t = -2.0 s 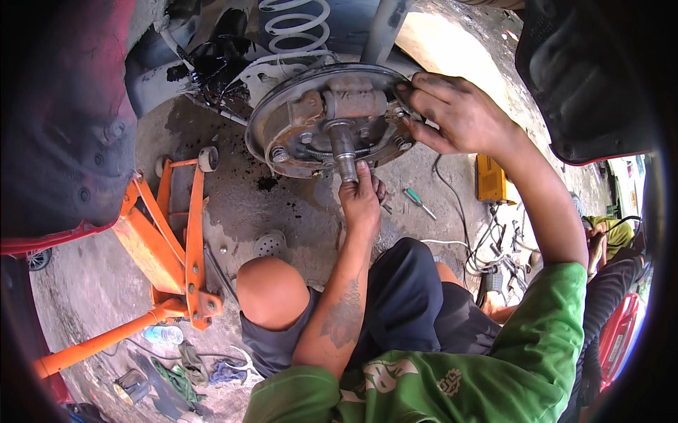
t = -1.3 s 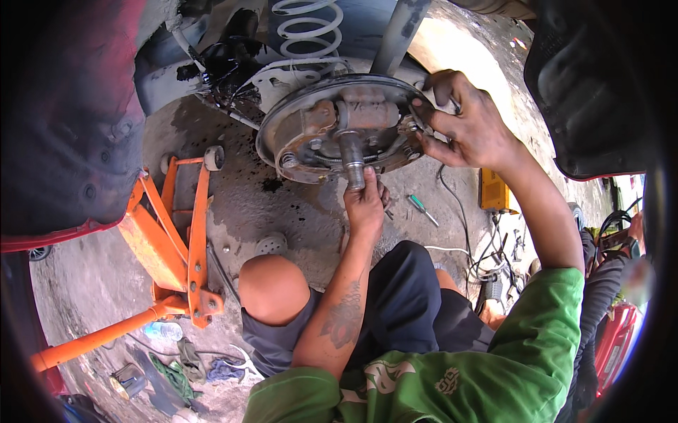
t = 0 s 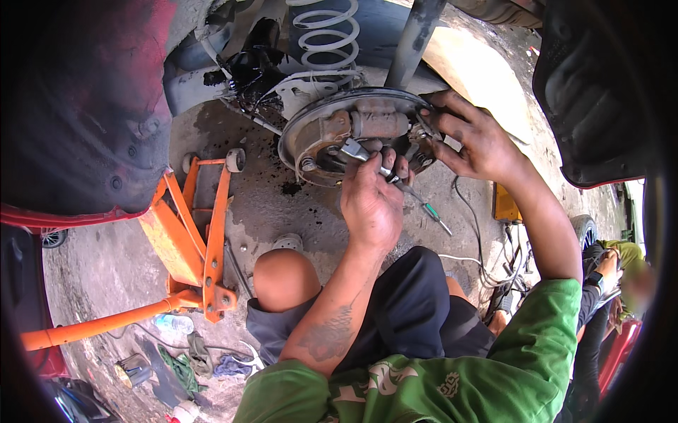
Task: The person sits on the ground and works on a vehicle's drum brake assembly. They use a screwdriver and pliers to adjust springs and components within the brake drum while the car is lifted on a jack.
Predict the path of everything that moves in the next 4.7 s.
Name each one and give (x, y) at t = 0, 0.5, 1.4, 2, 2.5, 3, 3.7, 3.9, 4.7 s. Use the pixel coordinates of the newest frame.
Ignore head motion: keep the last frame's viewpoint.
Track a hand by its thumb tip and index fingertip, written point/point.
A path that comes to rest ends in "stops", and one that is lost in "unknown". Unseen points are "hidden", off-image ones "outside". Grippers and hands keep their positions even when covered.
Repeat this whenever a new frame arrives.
silver brake adjuster with star wheel: (368, 158) (369, 154) (365, 152) (367, 149) (365, 145) (359, 144) (344, 145) (342, 145) (363, 150)
left hand: (373, 158)/(379, 143) (365, 150)/(374, 138) (366, 142)/(364, 126) (369, 144)/(371, 134) (370, 143)/(362, 137) (362, 147)/(359, 133) (340, 141)/(338, 125) (336, 144)/(334, 127) (357, 149)/(361, 132)
right hand: (440, 146)/(429, 119) (441, 147)/(430, 119) (439, 145)/(430, 118) (440, 144)/(430, 118) (439, 147)/(427, 118) (432, 146)/(420, 115) (446, 166)/(455, 158) (421, 190)/(426, 187) (409, 194)/(410, 177)

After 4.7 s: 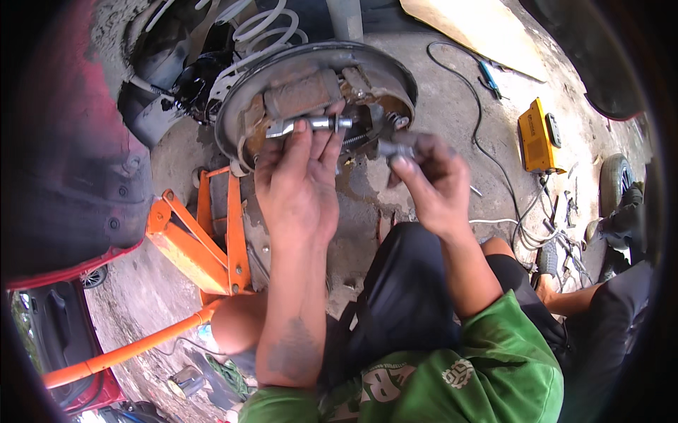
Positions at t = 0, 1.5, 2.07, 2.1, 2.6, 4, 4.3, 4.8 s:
silver brake adjuster with star wheel: (311, 125) (308, 119) (305, 122) (305, 123) (306, 116) (305, 117) (333, 129) (342, 139)
dark forked adjuster end sleeve: (394, 149) (376, 113) (361, 110) (362, 111) (355, 111) (360, 113) (410, 134) (401, 151)
left hand: (299, 126)/(307, 104) (302, 121)/(306, 109) (300, 121)/(305, 117) (302, 119)/(307, 115) (304, 120)/(306, 115) (309, 115)/(306, 120) (336, 125)/(331, 120) (336, 130)/(334, 125)
right hand: (393, 160)/(392, 139) (364, 111)/(355, 118) (349, 114)/(345, 121) (350, 113)/(344, 119) (369, 123)/(368, 104) (383, 113)/(380, 108) (425, 129)/(411, 118) (370, 171)/(390, 132)

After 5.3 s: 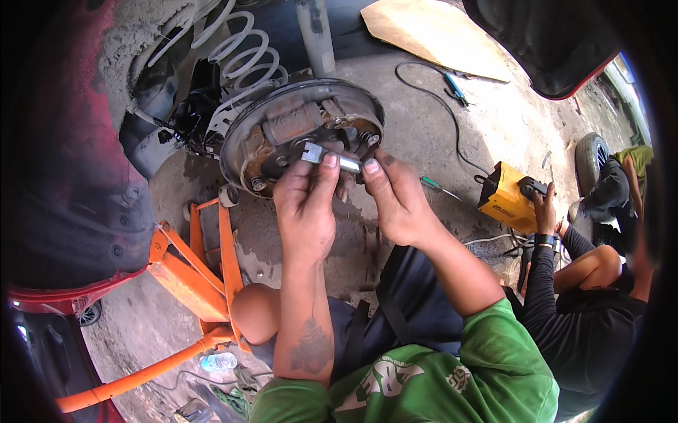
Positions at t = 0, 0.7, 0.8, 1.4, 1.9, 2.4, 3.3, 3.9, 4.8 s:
silver brake adjuster with star wheel: (335, 160) (330, 164) (333, 163) (330, 158) (301, 147) (301, 145) stops
dark forked adjuster end sleeve: (371, 172) (375, 185) (382, 184) (377, 183) (343, 141) (344, 134) (383, 228) (387, 220) (339, 136)
left hand: (329, 155)/(340, 149) (327, 156)/(334, 160) (326, 156)/(334, 157) (323, 156)/(334, 149) (294, 143)/(309, 150) (290, 142)/(308, 149) (296, 143)/(301, 142) (293, 145)/(297, 151) (293, 147)/(297, 153)
right hand: (360, 169)/(362, 176) (354, 183)/(365, 159) (353, 183)/(365, 159) (366, 142)/(356, 176) (331, 143)/(327, 156) (333, 135)/(325, 152) (383, 211)/(376, 205) (388, 204)/(379, 211) (355, 147)/(350, 129)

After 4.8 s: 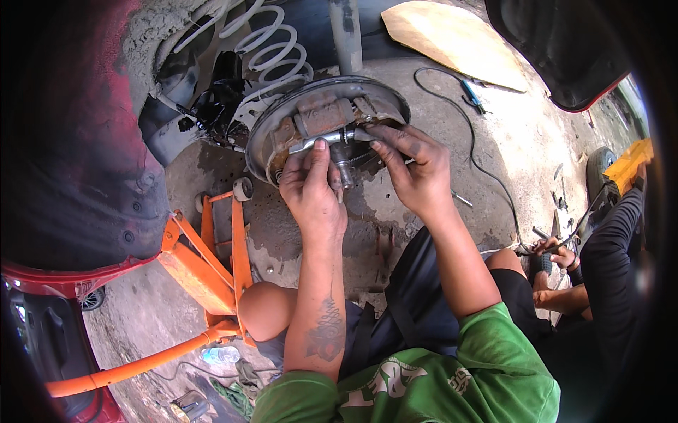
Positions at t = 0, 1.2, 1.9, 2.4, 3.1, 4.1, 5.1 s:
silver brake adjuster with star wheel: (322, 140) (323, 142) (322, 142) (336, 151) (316, 155) (316, 148) (318, 147)
dark forked adjuster end sleeve: (364, 134) (370, 134) (370, 137) (386, 138) (361, 131) stops
left hand: (319, 142)/(323, 148) (316, 143)/(320, 148) (315, 139)/(320, 149) (339, 147)/(334, 147) (317, 153)/(319, 154) (316, 144)/(330, 147) (322, 139)/(335, 137)
right hand: (380, 146)/(376, 128) (358, 132)/(349, 147) (356, 134)/(349, 142) (373, 132)/(362, 153) (348, 130)/(343, 158) (401, 111)/(419, 96) (378, 122)/(385, 76)

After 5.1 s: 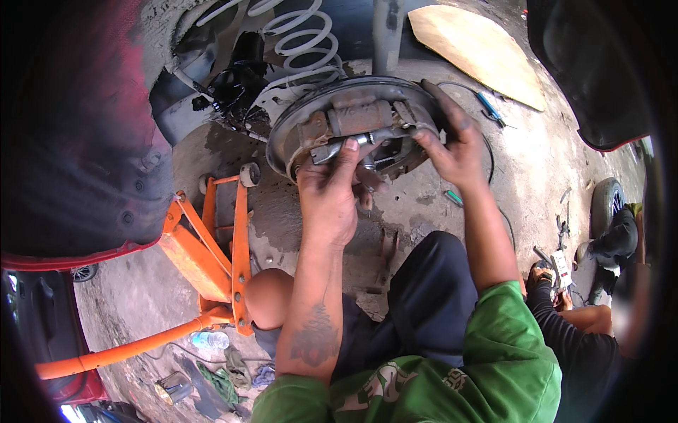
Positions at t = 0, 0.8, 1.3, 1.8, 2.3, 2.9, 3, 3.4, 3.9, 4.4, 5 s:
left hand: (350, 139)/(363, 137) (347, 136)/(366, 141) (356, 135)/(383, 145) (358, 134)/(382, 143) (356, 140)/(375, 149) (359, 138)/(378, 146) (360, 138)/(382, 142) (366, 137)/(385, 139) (362, 130)/(382, 120) (370, 132)/(376, 116) (369, 138)/(374, 129)
right hand: (409, 129)/(423, 81) (441, 135)/(408, 76) (440, 129)/(413, 72) (437, 130)/(407, 75) (423, 133)/(399, 92) (439, 128)/(413, 94) (441, 127)/(414, 95) (443, 132)/(416, 96) (445, 130)/(418, 95) (440, 120)/(429, 105) (445, 133)/(423, 99)

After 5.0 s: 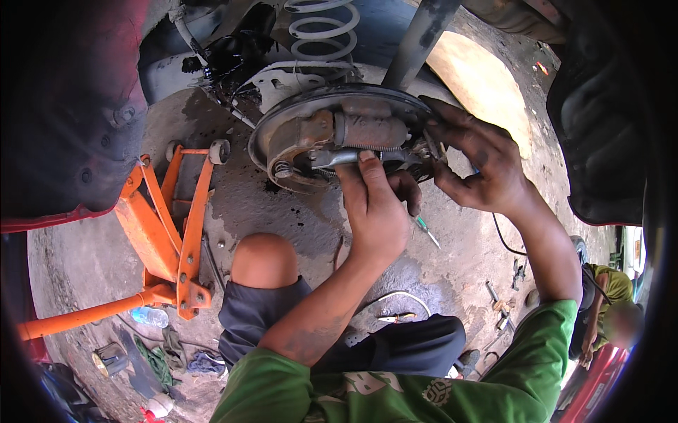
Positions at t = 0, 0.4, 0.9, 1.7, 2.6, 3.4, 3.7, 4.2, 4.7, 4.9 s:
silver brake adjuster with star wheel: (345, 157) (342, 160) (322, 146) (333, 152) (342, 169) (333, 160) (333, 159) (325, 155) (326, 146) (327, 145)
left hand: (366, 151)/(371, 142) (363, 151)/(371, 140) (352, 129)/(383, 140) (366, 138)/(386, 149) (346, 164)/(373, 148) (323, 164)/(374, 170) (326, 161)/(375, 148) (330, 152)/(358, 117) (336, 146)/(362, 115) (339, 146)/(366, 116)
right hand: (443, 166)/(435, 127) (438, 163)/(428, 124) (394, 146)/(412, 106) (410, 147)/(430, 106) (406, 181)/(433, 128) (415, 167)/(427, 128) (405, 165)/(421, 122) (391, 161)/(413, 122) (406, 153)/(430, 133) (403, 151)/(429, 131)

